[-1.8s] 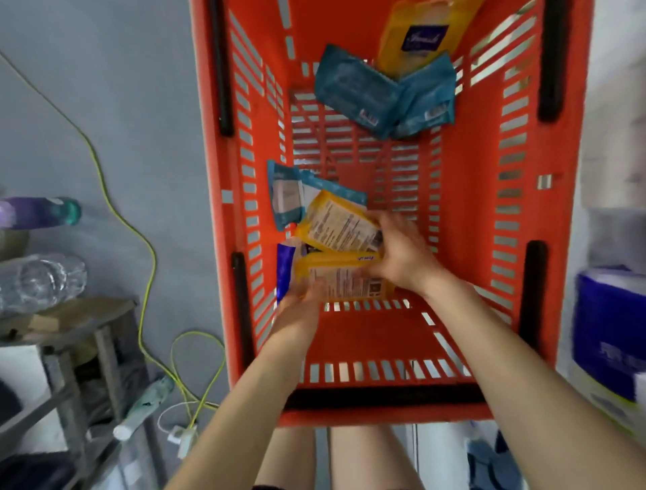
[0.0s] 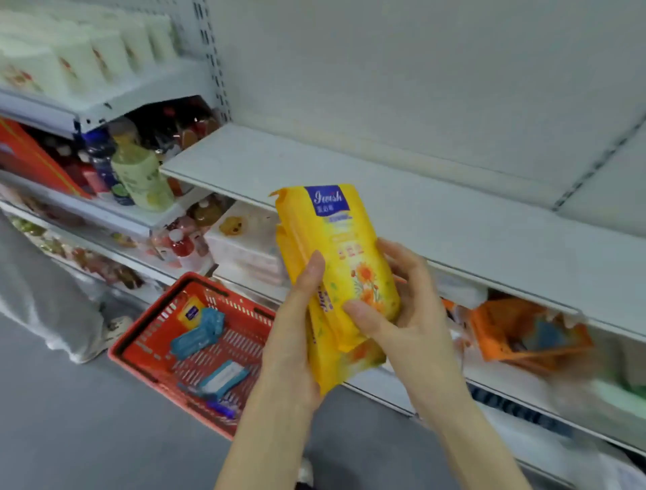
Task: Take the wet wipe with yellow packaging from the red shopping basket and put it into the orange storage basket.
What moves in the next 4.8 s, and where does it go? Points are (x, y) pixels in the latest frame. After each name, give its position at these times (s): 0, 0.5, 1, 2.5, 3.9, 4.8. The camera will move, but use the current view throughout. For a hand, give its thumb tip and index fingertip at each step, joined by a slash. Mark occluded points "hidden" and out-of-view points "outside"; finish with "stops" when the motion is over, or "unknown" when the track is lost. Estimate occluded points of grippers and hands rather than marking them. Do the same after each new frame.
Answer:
yellow wet wipe pack: (338, 263) outside hidden outside outside outside

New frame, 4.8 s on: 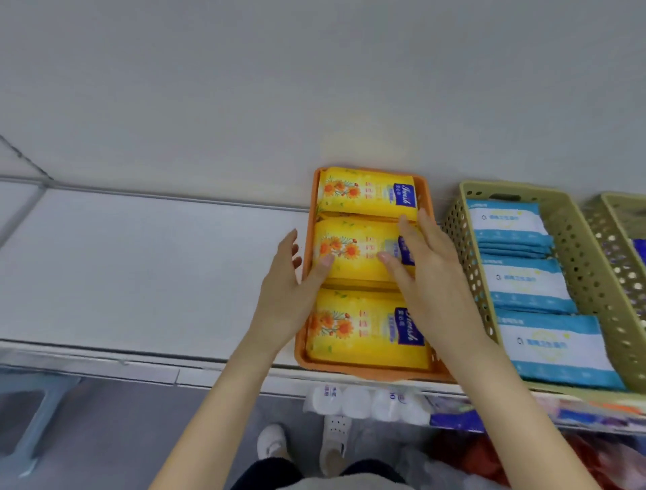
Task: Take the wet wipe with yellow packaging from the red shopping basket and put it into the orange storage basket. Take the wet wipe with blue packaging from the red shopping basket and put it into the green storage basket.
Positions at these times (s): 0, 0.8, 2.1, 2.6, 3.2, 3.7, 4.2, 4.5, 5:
left hand: (329, 249)/(297, 225) outside outside outside outside unknown
right hand: (381, 251)/(403, 208) outside outside outside outside outside outside outside unknown

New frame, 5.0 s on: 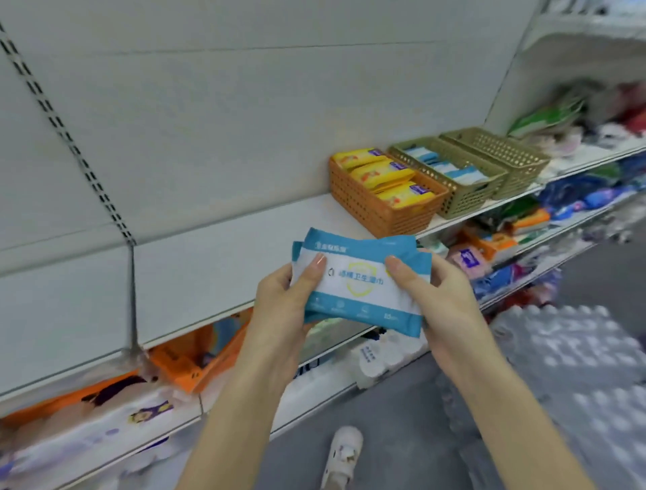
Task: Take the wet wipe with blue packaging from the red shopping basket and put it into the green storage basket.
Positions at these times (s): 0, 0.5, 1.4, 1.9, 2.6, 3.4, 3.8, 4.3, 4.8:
blue and white wet wipe pack: (355, 265) (426, 201) (428, 157) (419, 155) (437, 144) (442, 129) (441, 141) (420, 151) (419, 152)
blue and white wet wipe pack: (363, 282) (430, 193) (458, 148) (441, 169) (457, 147) stops
left hand: (324, 259)/(336, 267) (400, 187)/(409, 195) (414, 150)/(417, 156) (404, 148)/(409, 151) (419, 139)/(427, 140) (441, 124)/(429, 135) (434, 140)/(428, 135) (431, 158)/(426, 148) (427, 162)/(423, 151)
right hand: (388, 263)/(382, 258) (449, 186)/(447, 183) (461, 145)/(460, 143) (449, 168)/(453, 156) (457, 133)/(442, 137) (450, 123)/(443, 124) (446, 134)/(441, 133) (426, 142)/(431, 136) (422, 152)/(422, 141)

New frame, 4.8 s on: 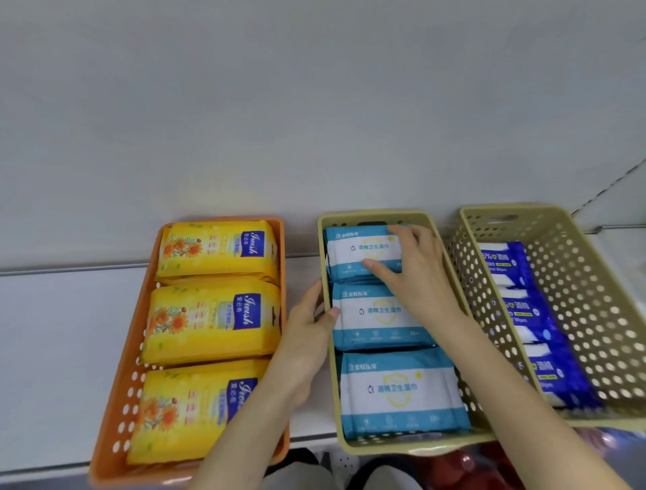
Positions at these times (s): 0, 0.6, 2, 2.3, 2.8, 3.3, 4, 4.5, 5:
left hand: (338, 307)/(344, 275) (279, 328)/(277, 298) outside outside outside outside outside outside outside
right hand: (365, 259)/(390, 225) (341, 271)/(353, 234) outside outside outside outside outside outside outside

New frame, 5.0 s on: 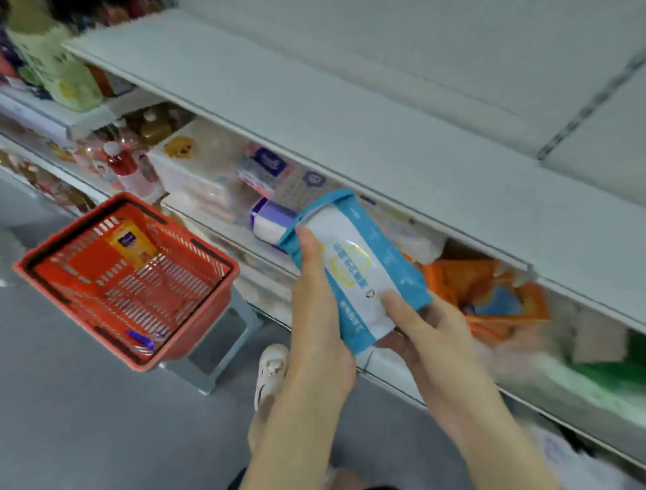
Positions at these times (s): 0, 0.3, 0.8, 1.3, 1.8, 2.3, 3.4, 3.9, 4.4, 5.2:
blue and white wet wipe pack: (313, 268) (578, 295) outside outside outside outside outside outside outside outside
blue and white wet wipe pack: (355, 270) outside outside outside outside outside outside outside outside outside
left hand: (313, 226)/(366, 230) outside outside outside outside outside outside outside outside outside
right hand: (379, 304)/(366, 286) outside outside outside outside unknown

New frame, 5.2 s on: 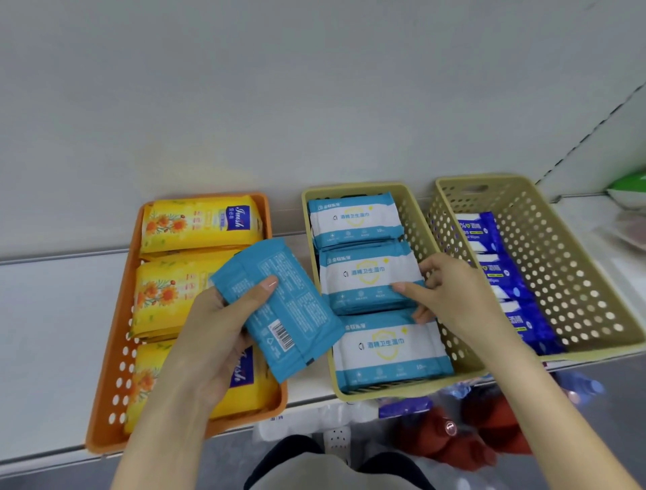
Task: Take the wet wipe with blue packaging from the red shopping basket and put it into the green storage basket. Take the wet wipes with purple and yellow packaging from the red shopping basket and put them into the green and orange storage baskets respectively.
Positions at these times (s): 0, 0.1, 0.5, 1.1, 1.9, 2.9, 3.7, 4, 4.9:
blue and white wet wipe pack: (278, 307) (286, 307) (333, 276) (335, 270) (374, 301) (389, 347) (394, 352) (392, 350) (404, 390)
left hand: (272, 284)/(274, 268) (279, 280)/(283, 267) (323, 248)/(324, 233) (294, 225)/(323, 215) (332, 288)/(349, 281) (361, 344)/(344, 318) (376, 359)/(347, 331) (379, 367)/(342, 331) (350, 369)/(332, 324)
right hand: (395, 284)/(415, 277) (412, 270)/(428, 251) (372, 280)/(345, 270) (370, 297)/(348, 282) (413, 285)/(393, 288) (393, 333)/(402, 307) (399, 348)/(393, 272) (403, 365)/(383, 276) (346, 306)/(322, 256)

